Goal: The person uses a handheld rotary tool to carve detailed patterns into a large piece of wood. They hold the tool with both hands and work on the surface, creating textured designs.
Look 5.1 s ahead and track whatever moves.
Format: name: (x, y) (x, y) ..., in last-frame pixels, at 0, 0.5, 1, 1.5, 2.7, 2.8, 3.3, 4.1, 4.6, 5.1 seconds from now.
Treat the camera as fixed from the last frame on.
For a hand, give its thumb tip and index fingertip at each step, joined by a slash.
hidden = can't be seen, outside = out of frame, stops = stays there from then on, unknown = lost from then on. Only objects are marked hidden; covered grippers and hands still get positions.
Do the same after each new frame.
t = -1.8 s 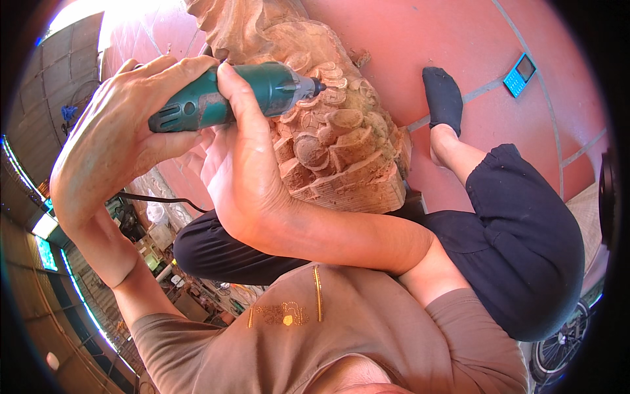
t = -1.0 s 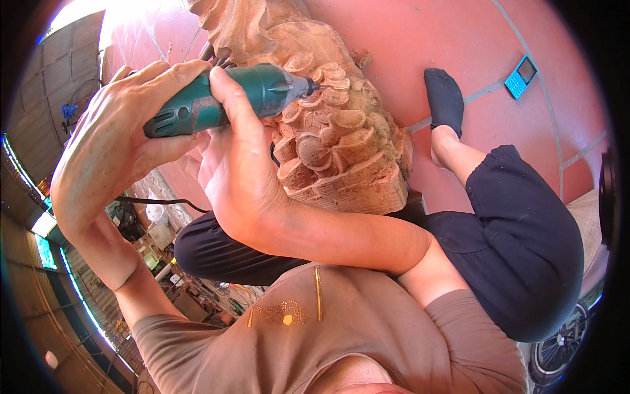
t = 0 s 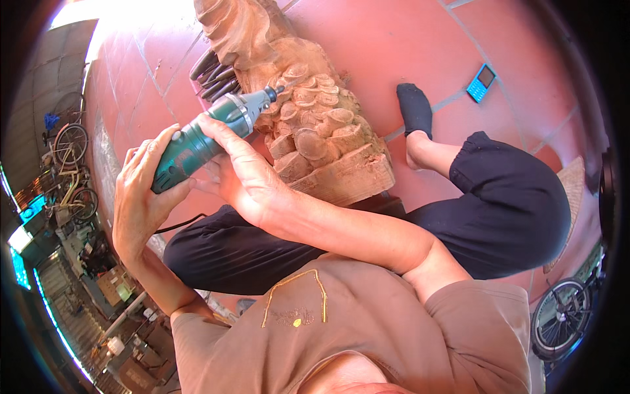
green handheld rotary tool: (212, 133) (230, 128) (255, 102) (258, 101) (259, 100) (261, 99) (258, 104) (251, 105) (243, 108) (240, 109)
left hand: (187, 182)/(177, 124) (191, 175)/(197, 103) (211, 149)/(224, 74) (214, 139)/(230, 71) (217, 135)/(237, 72) (217, 136)/(237, 71) (213, 148)/(233, 74) (210, 145)/(227, 78) (201, 151)/(213, 80) (199, 153)/(209, 86)
right hand: (207, 119)/(204, 121) (227, 112)/(215, 112) (256, 83)/(239, 86) (263, 78)/(243, 85) (266, 77)/(249, 84) (265, 78)/(248, 85) (263, 82)/(246, 88) (256, 81)/(241, 91) (247, 84)/(232, 91) (241, 89)/(229, 91)

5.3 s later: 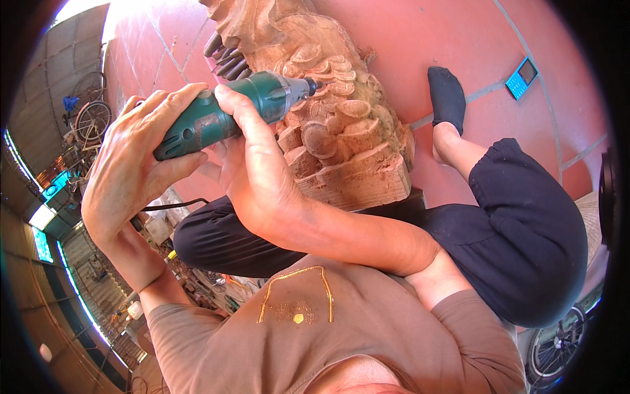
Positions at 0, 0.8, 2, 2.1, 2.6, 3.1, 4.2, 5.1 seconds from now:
green handheld rotary tool: (230, 110) (252, 94) (259, 90) (253, 94) (247, 101) (243, 105) (233, 117) (224, 116)
left hand: (193, 159)/(195, 88) (207, 149)/(222, 63) (210, 139)/(228, 62) (207, 138)/(227, 63) (204, 148)/(220, 71) (199, 158)/(212, 77) (192, 174)/(197, 89) (185, 166)/(188, 91)
right hand: (227, 92)/(219, 91) (254, 72)/(237, 75) (261, 69)/(242, 73) (259, 71)/(240, 75) (251, 78)/(230, 84) (246, 84)/(224, 88) (229, 99)/(216, 100) (219, 97)/(208, 97)

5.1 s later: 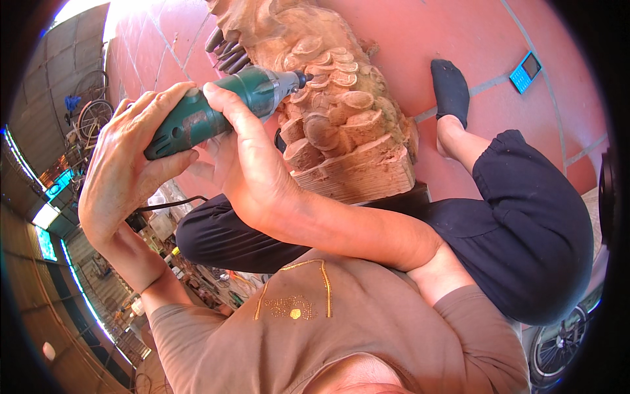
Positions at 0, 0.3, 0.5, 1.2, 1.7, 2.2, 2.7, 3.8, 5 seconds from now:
green handheld rotary tool: (223, 108) (226, 104) (229, 101) (226, 101) (233, 98) (231, 100) (224, 104) (226, 108) (209, 123)
left hand: (185, 159)/(187, 85) (186, 156)/(191, 81) (187, 153)/(195, 77) (190, 150)/(192, 77) (196, 146)/(201, 76) (194, 147)/(198, 77) (186, 158)/(188, 82) (188, 158)/(193, 86) (179, 172)/(175, 104)
right hand: (218, 89)/(207, 90) (224, 80)/(211, 87) (229, 77)/(214, 86) (226, 77)/(213, 87) (233, 74)/(221, 82) (230, 76)/(217, 84) (219, 82)/(208, 90) (224, 88)/(208, 95) (201, 108)/(187, 114)

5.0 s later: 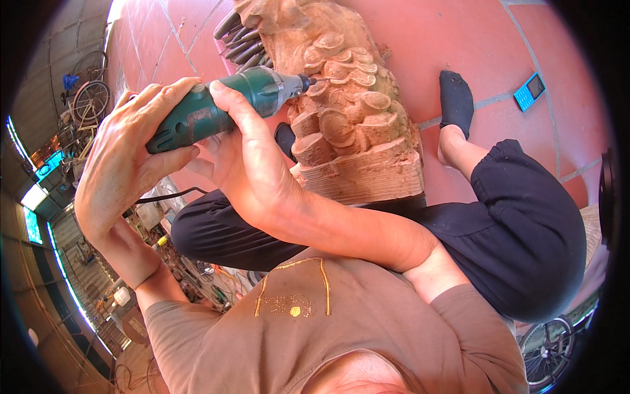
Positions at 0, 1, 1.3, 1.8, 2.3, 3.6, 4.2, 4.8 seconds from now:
green handheld rotary tool: (226, 105) (241, 127) (252, 117) (257, 109) (258, 108) (250, 111) stops
left hand: (186, 155)/(192, 81) (210, 174)/(204, 106) (213, 166)/(216, 95) (216, 155)/(226, 83) (218, 152)/(227, 84) (215, 157)/(218, 88) (212, 159)/(214, 87) (209, 160)/(211, 88)
right hand: (221, 88)/(203, 93) (235, 116)/(227, 111) (248, 104)/(236, 101) (256, 96)/(241, 93) (256, 93)/(241, 92) (248, 97)/(235, 96) (244, 96)/(232, 96) (243, 96)/(230, 99)

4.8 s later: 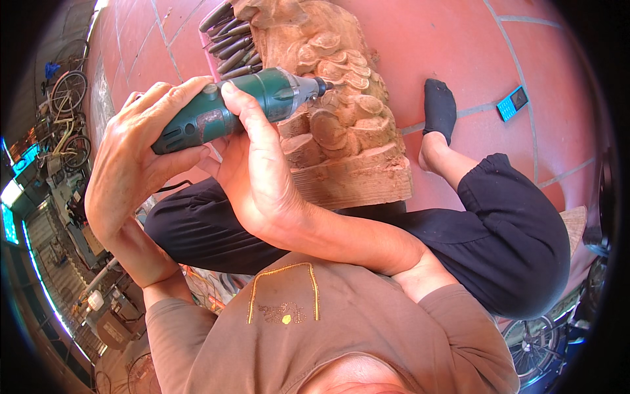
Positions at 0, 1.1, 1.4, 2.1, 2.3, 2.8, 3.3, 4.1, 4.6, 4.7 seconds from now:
green handheld rotary tool: (237, 106) (251, 104) (240, 108) (240, 109) (241, 110) (240, 114) (233, 121) (224, 129) stops
left hand: (193, 157)/(202, 78) (206, 152)/(220, 73) (196, 154)/(203, 82) (195, 159)/(202, 84) (197, 160)/(204, 85) (201, 164)/(203, 88) (198, 172)/(197, 96) (190, 180)/(188, 106) stops
right hand: (237, 89)/(221, 91) (257, 86)/(234, 87) (240, 92)/(222, 92) (239, 95)/(222, 94) (241, 94)/(225, 94) (240, 97)/(226, 98) (231, 105)/(220, 102) (217, 114)/(206, 113) stops

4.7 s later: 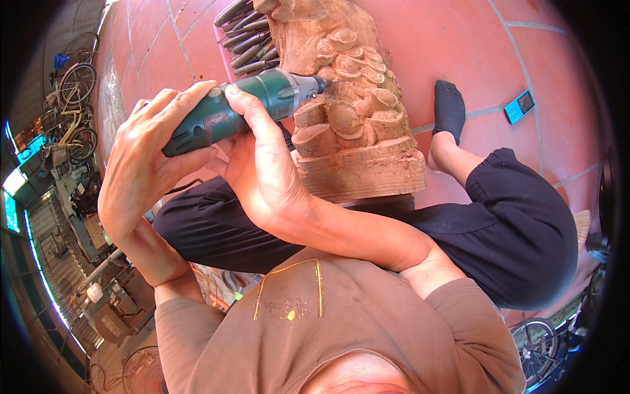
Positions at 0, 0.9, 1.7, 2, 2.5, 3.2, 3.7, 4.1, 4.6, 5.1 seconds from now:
green handheld rotary tool: (242, 107) (237, 101) (236, 101) (235, 100) (239, 98) (240, 104) (236, 107) (237, 106) (231, 113) (224, 118)
left hand: (203, 157)/(208, 82) (199, 153)/(200, 81) (200, 152)/(199, 78) (200, 147)/(202, 75) (199, 148)/(204, 74) (198, 158)/(202, 79) (199, 158)/(202, 81) (202, 161)/(204, 83) (195, 162)/(199, 90) (191, 169)/(190, 96)
right hand: (240, 93)/(225, 92) (235, 85)/(222, 87) (232, 85)/(221, 90) (235, 81)/(226, 84) (241, 80)/(224, 83) (236, 86)/(223, 91) (233, 89)/(224, 98) (234, 89)/(227, 97) (227, 97)/(216, 103) (221, 105)/(207, 111)

